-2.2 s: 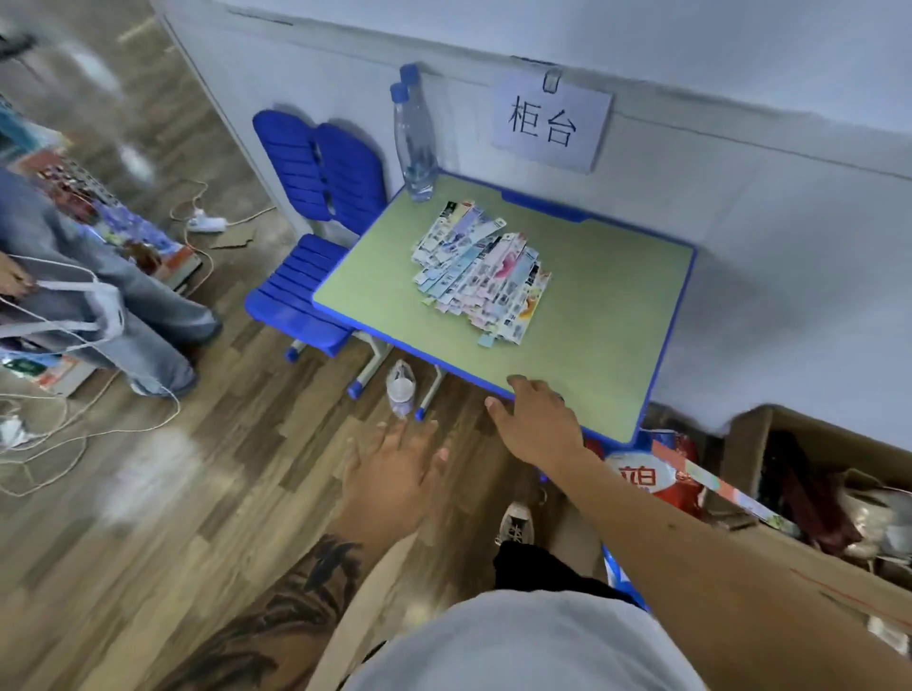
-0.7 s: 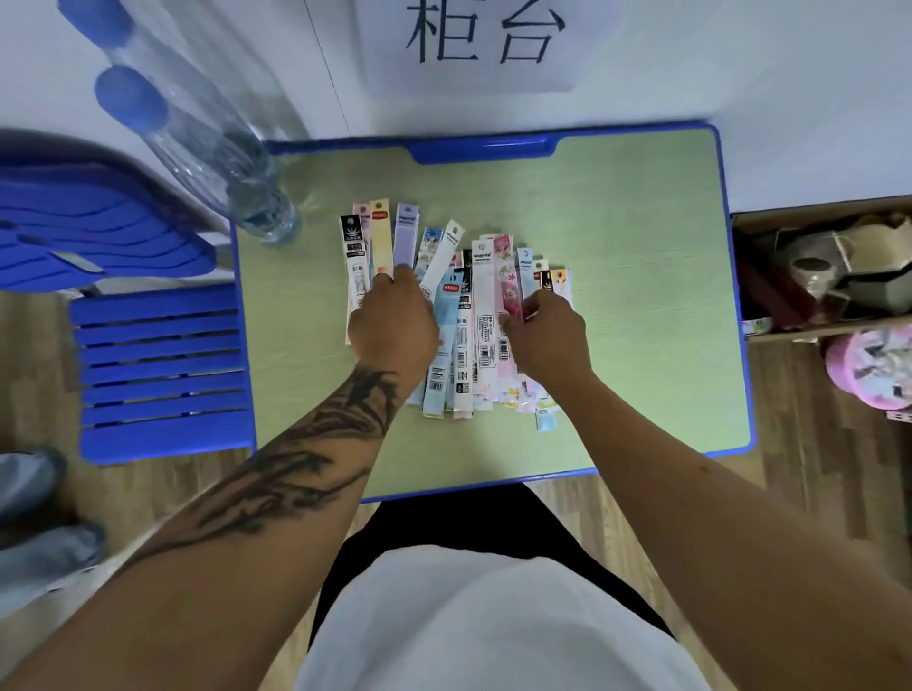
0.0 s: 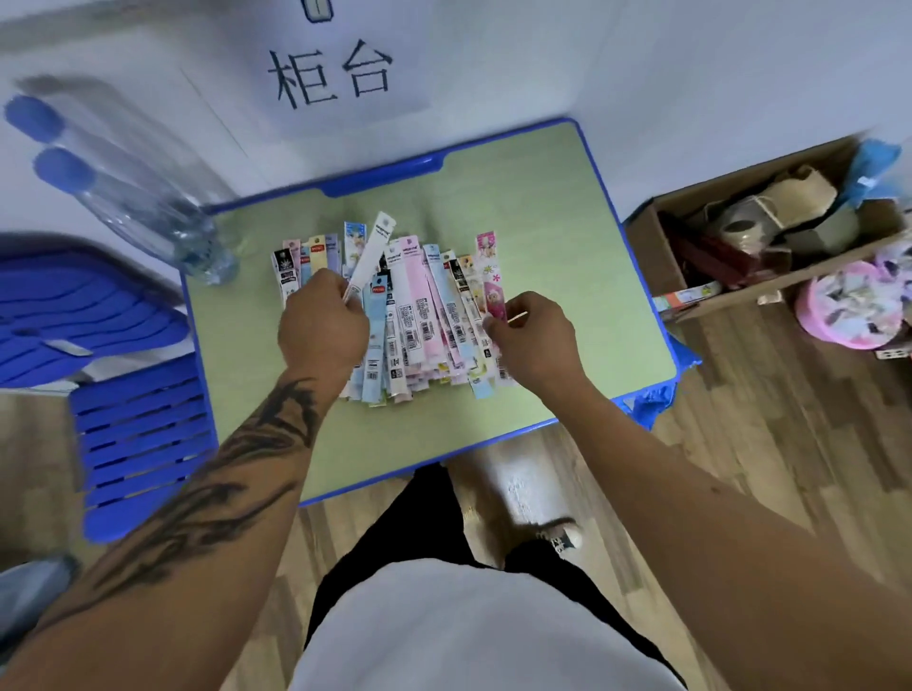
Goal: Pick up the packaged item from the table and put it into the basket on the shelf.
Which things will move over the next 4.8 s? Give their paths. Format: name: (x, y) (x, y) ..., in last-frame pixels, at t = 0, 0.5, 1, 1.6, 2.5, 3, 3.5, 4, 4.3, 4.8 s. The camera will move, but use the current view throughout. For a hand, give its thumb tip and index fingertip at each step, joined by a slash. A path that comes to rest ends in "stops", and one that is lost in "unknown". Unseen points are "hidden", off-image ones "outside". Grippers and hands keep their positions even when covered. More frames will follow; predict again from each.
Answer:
pink cartoon refill packet: (493, 296) outside outside outside hidden hidden hidden hidden hidden hidden
white refill packet: (362, 271) outside outside outside outside hidden hidden hidden hidden hidden
left hand: (349, 294)/(343, 296) (861, 424)/(878, 433) outside outside outside unknown
right hand: (490, 316)/(499, 322) (902, 451)/(909, 473) outside outside outside unknown

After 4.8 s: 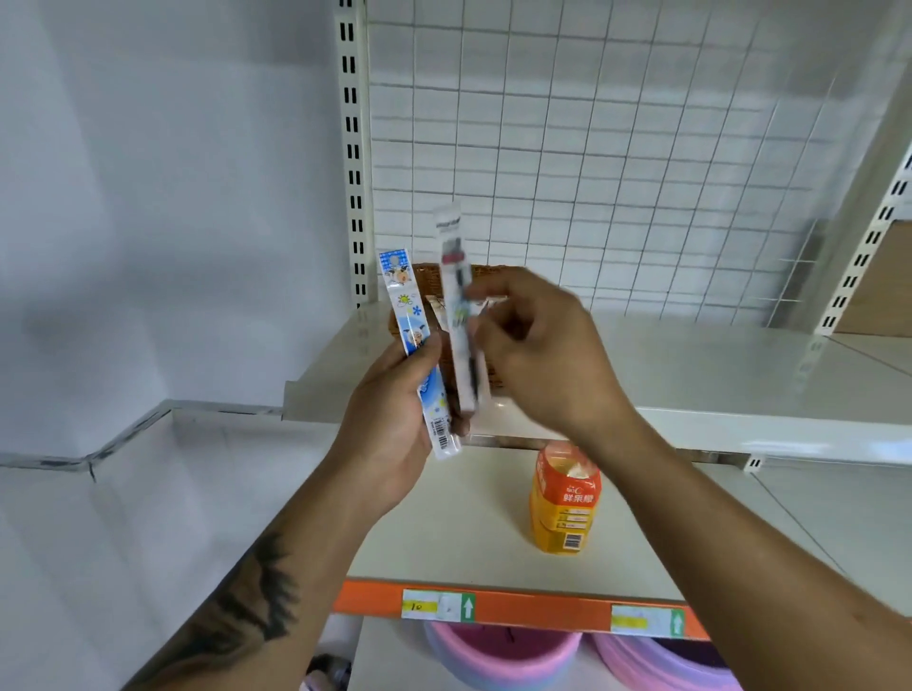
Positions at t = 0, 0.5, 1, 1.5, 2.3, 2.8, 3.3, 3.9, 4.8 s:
blue cartoon refill packet: (419, 352) (410, 379) (438, 332) (493, 276) hidden hidden hidden hidden hidden
left hand: (439, 338)/(464, 333) (401, 344)/(449, 390) (431, 342)/(447, 345) (419, 378)/(395, 343) (395, 475)/(367, 409) outside unknown
right hand: (482, 320)/(469, 297) (513, 314)/(508, 302) (458, 344)/(463, 343) (511, 267)/(501, 265) (488, 328)/(507, 308) outside unknown

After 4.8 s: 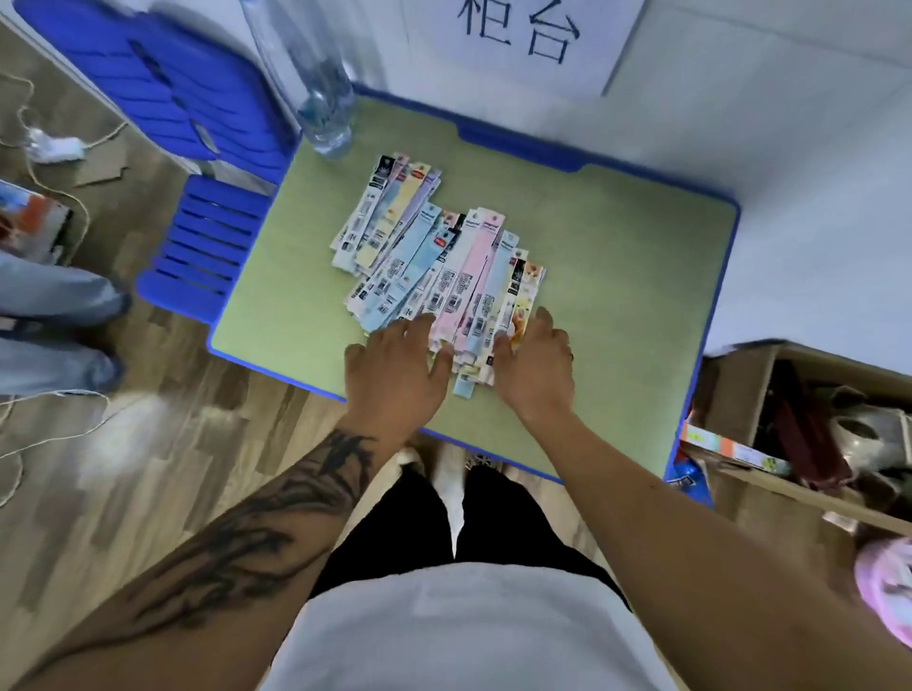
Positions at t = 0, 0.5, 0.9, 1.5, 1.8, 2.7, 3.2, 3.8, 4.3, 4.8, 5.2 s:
orange cartoon refill packet: (524, 303) (513, 315) (513, 330) (619, 427) outside outside outside hidden hidden hidden hidden
black-topped white refill packet: (510, 296) (510, 296) (537, 344) (587, 435) outside outside outside hidden hidden hidden hidden
white refill packet with pale pink front: (452, 268) (452, 268) (449, 271) (539, 355) (785, 638) outside outside hidden hidden hidden hidden
left hand: (445, 346)/(426, 315) (447, 290)/(425, 293) (438, 290)/(421, 283) (531, 379)/(524, 377) (742, 650)/(747, 665) outside outside unknown
right hand: (504, 336)/(538, 317) (499, 333)/(501, 343) (500, 342)/(513, 345) (598, 420)/(599, 427) outside outside outside unknown

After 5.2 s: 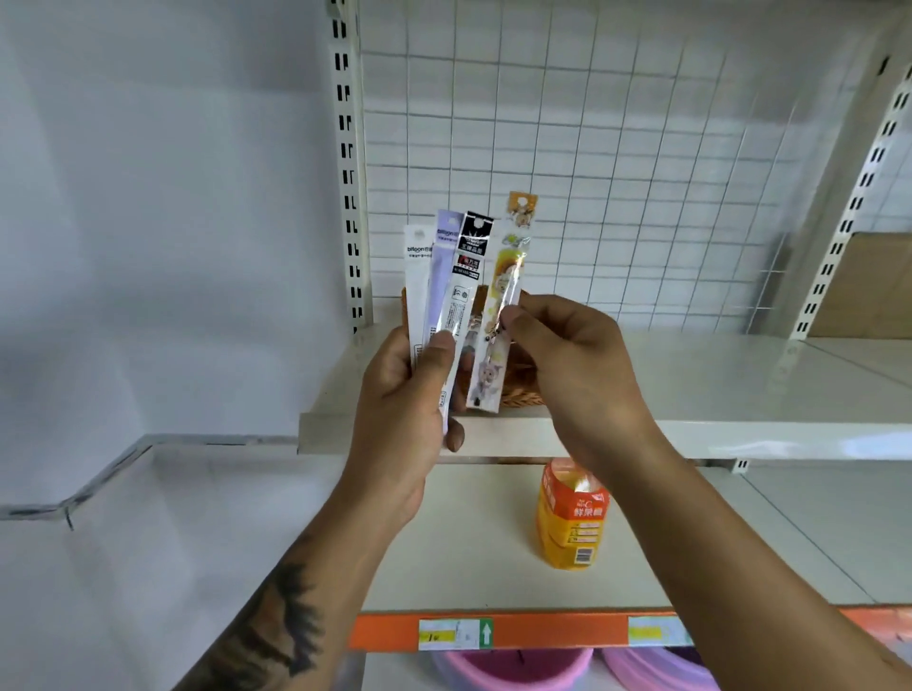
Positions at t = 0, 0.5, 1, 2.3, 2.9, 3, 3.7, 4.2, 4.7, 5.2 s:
black-topped white refill packet: (457, 316) (417, 328) (438, 307) hidden hidden hidden hidden hidden hidden hidden
lavender refill packet: (442, 299) (400, 310) (427, 301) (446, 335) (493, 302) (492, 330) hidden hidden hidden hidden
white refill packet with pale pink front: (419, 311) (377, 317) (393, 308) (416, 323) (408, 359) (408, 363) (438, 316) (461, 306) (450, 339) hidden
left hand: (445, 337)/(461, 325) (393, 339)/(416, 332) (416, 339)/(437, 360) (439, 362)/(465, 364) (417, 344)/(443, 382) (406, 341)/(432, 394) (435, 328)/(451, 350) (400, 439)/(382, 415) (400, 455)/(382, 414) outside
right hand: (510, 315)/(491, 326) (505, 329)/(503, 325) (426, 321)/(445, 348) (452, 345)/(459, 355) (502, 282)/(496, 279) (504, 316)/(491, 321) (452, 351)/(455, 331) (473, 302)/(464, 300) (456, 324)/(460, 331) outside/(435, 686)

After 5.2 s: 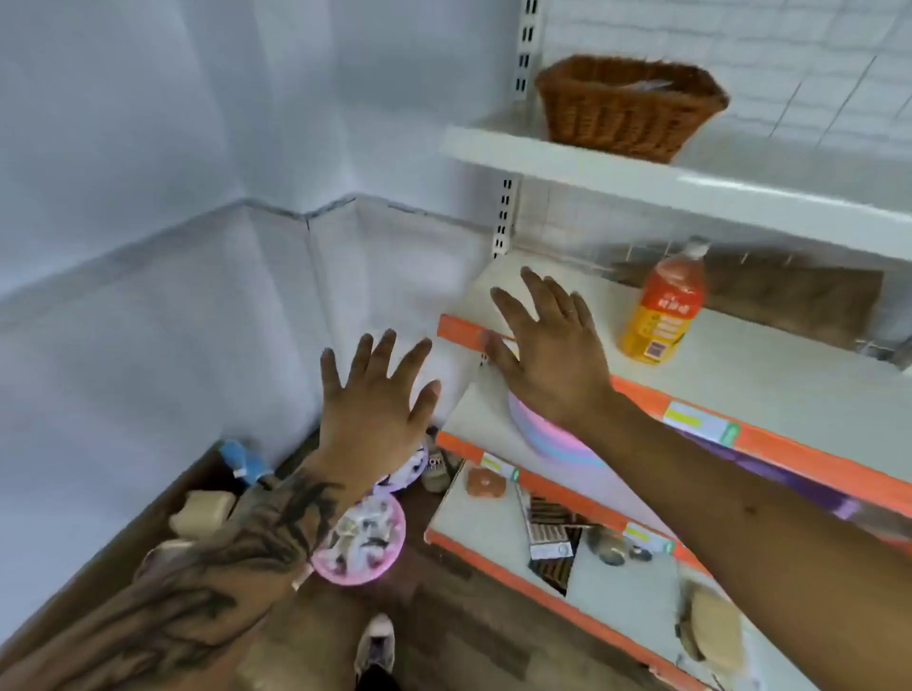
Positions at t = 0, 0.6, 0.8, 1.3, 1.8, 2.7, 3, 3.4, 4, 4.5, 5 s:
left hand: (432, 389)/(424, 352) outside outside unknown
right hand: (487, 338)/(500, 309) outside outside unknown

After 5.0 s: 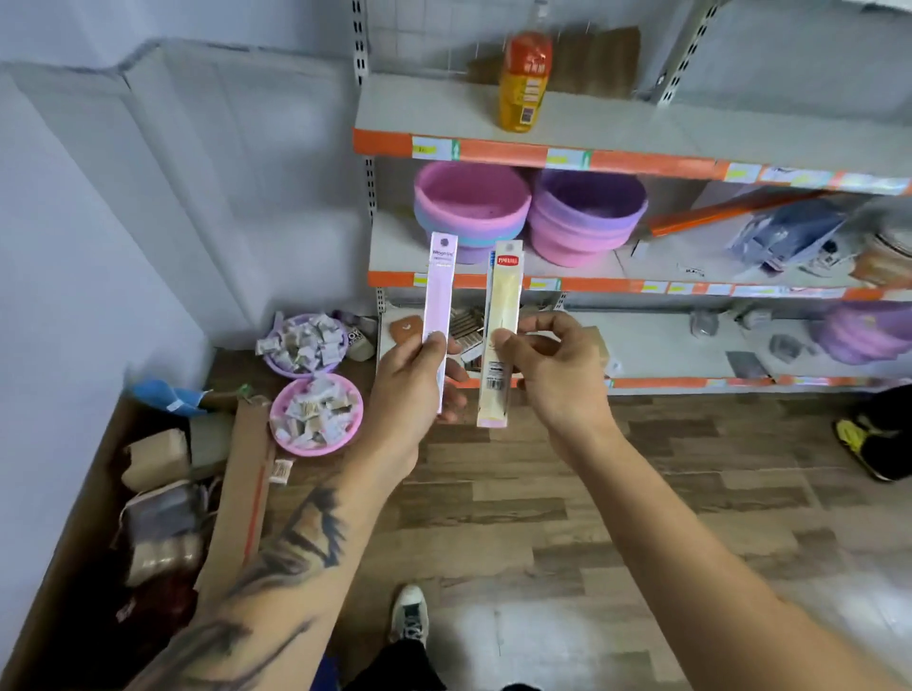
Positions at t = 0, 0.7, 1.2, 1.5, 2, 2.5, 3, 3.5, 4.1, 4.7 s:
yellow refill packet: (500, 333) outside outside outside hidden hidden hidden hidden hidden hidden
plain pink refill packet: (437, 321) outside outside outside outside outside outside outside outside outside
left hand: (437, 338)/(459, 352) outside/(521, 24) outside outside outside outside outside outside outside outside
right hand: (501, 332)/(515, 334) outside outside outside outside outside outside outside outside outside

